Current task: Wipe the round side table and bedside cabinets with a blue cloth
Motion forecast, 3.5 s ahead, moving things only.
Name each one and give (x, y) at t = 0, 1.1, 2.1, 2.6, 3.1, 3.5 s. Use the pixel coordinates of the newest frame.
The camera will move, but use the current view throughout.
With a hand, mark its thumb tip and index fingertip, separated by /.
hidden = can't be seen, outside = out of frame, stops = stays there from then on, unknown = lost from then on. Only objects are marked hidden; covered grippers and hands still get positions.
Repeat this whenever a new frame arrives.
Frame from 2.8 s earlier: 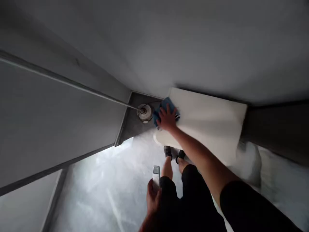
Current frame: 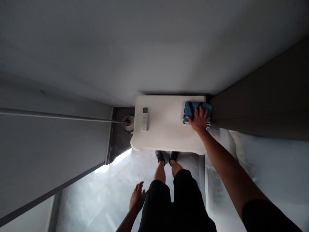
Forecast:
blue patterned cloth: (197, 112) hidden outside outside outside outside
left hand: (145, 191)/(145, 184) outside outside outside outside outside

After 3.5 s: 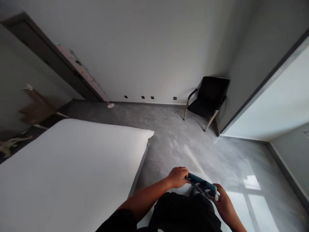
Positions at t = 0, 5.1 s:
blue patterned cloth: (201, 186) (91, 88)
left hand: (191, 186)/(187, 179) (90, 89)/(90, 89)

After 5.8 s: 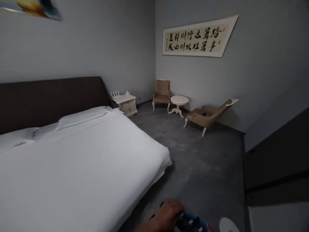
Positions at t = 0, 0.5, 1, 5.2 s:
blue patterned cloth: (193, 222) (192, 147) (199, 119) (184, 98)
left hand: (186, 222)/(186, 216) (186, 146)/(189, 145) (194, 118)/(195, 118) unknown

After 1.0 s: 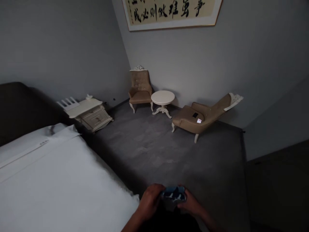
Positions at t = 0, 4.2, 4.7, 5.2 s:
blue patterned cloth: (173, 195) (168, 94) stops

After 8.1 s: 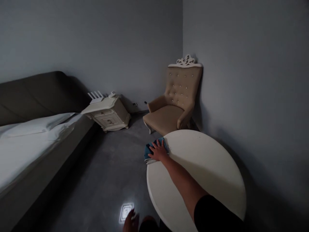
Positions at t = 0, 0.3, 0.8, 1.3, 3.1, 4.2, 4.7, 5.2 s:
blue patterned cloth: (155, 150) (197, 136) (195, 138) (154, 153) (204, 152) (177, 161) (226, 175) (154, 190)
right hand: (149, 155)/(150, 147) (192, 139)/(194, 133) (187, 140)/(191, 134) (147, 159)/(150, 150) (196, 155)/(199, 147) (170, 166)/(173, 156) (220, 181)/(223, 170) (143, 203)/(147, 184)

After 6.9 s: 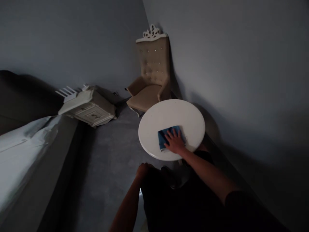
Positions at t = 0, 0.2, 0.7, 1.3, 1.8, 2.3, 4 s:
blue patterned cloth: (170, 138) (193, 129) (170, 146) (175, 147) (190, 119) (172, 103) (194, 137)
right hand: (164, 144)/(165, 135) (187, 133)/(188, 125) (163, 153)/(164, 143) (169, 152)/(169, 142) (186, 121)/(191, 115) (165, 106)/(169, 101) (186, 139)/(188, 131)

